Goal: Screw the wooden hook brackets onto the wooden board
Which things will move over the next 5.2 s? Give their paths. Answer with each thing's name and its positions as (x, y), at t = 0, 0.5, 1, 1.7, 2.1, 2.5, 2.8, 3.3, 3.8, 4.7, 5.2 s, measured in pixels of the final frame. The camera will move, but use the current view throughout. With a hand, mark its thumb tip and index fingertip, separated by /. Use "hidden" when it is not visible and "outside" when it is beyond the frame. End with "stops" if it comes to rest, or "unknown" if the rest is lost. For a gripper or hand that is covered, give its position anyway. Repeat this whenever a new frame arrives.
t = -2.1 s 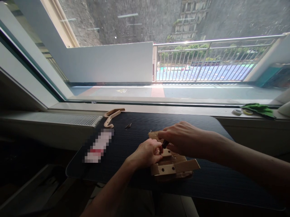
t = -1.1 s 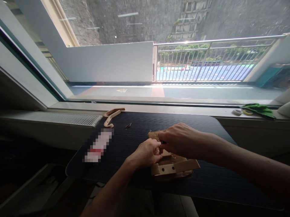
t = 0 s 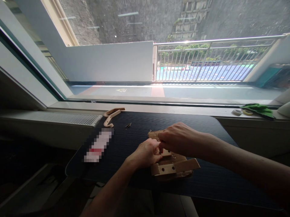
left hand: (162, 155)/(160, 155) (161, 157)/(161, 155) (160, 161)/(161, 158) (161, 160)/(161, 155) (160, 157)/(161, 154) stops
right hand: (164, 143)/(166, 145) (164, 147)/(167, 147) (158, 142)/(161, 142) (169, 146)/(166, 146) (163, 143)/(166, 145) (168, 141)/(167, 145) (165, 144)/(167, 145) (168, 142)/(169, 145) (167, 143)/(168, 147) (169, 146)/(163, 150) (172, 144)/(165, 146)

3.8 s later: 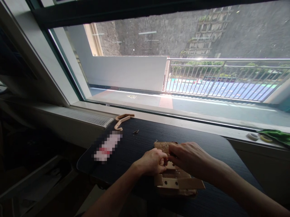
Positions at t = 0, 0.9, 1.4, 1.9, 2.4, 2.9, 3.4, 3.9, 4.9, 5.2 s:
right hand: (173, 155)/(174, 159) (175, 158)/(169, 161) (178, 157)/(171, 158) (171, 154)/(169, 153) (167, 153)/(170, 152) (170, 152)/(172, 154) (171, 153)/(172, 155) (173, 154)/(171, 156) (174, 156)/(173, 159) (171, 156)/(174, 157)

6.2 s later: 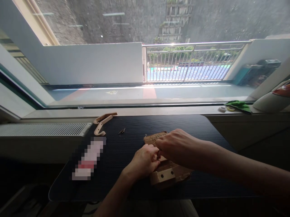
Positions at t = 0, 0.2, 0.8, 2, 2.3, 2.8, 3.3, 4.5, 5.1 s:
right hand: (166, 150)/(164, 153) (166, 149)/(163, 152) (163, 153)/(164, 153) (164, 153)/(159, 149) (164, 150)/(161, 151) (166, 152)/(158, 153) (163, 152)/(159, 152) (165, 155)/(163, 154) (166, 153)/(162, 151)

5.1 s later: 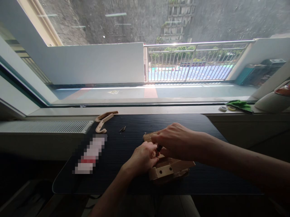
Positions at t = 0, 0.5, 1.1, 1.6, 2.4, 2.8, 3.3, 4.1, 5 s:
right hand: (164, 148)/(161, 146) (161, 146)/(164, 146) (160, 145)/(162, 145) (158, 145)/(165, 146) (167, 146)/(162, 147) (159, 146)/(161, 144) (160, 148)/(158, 146) stops

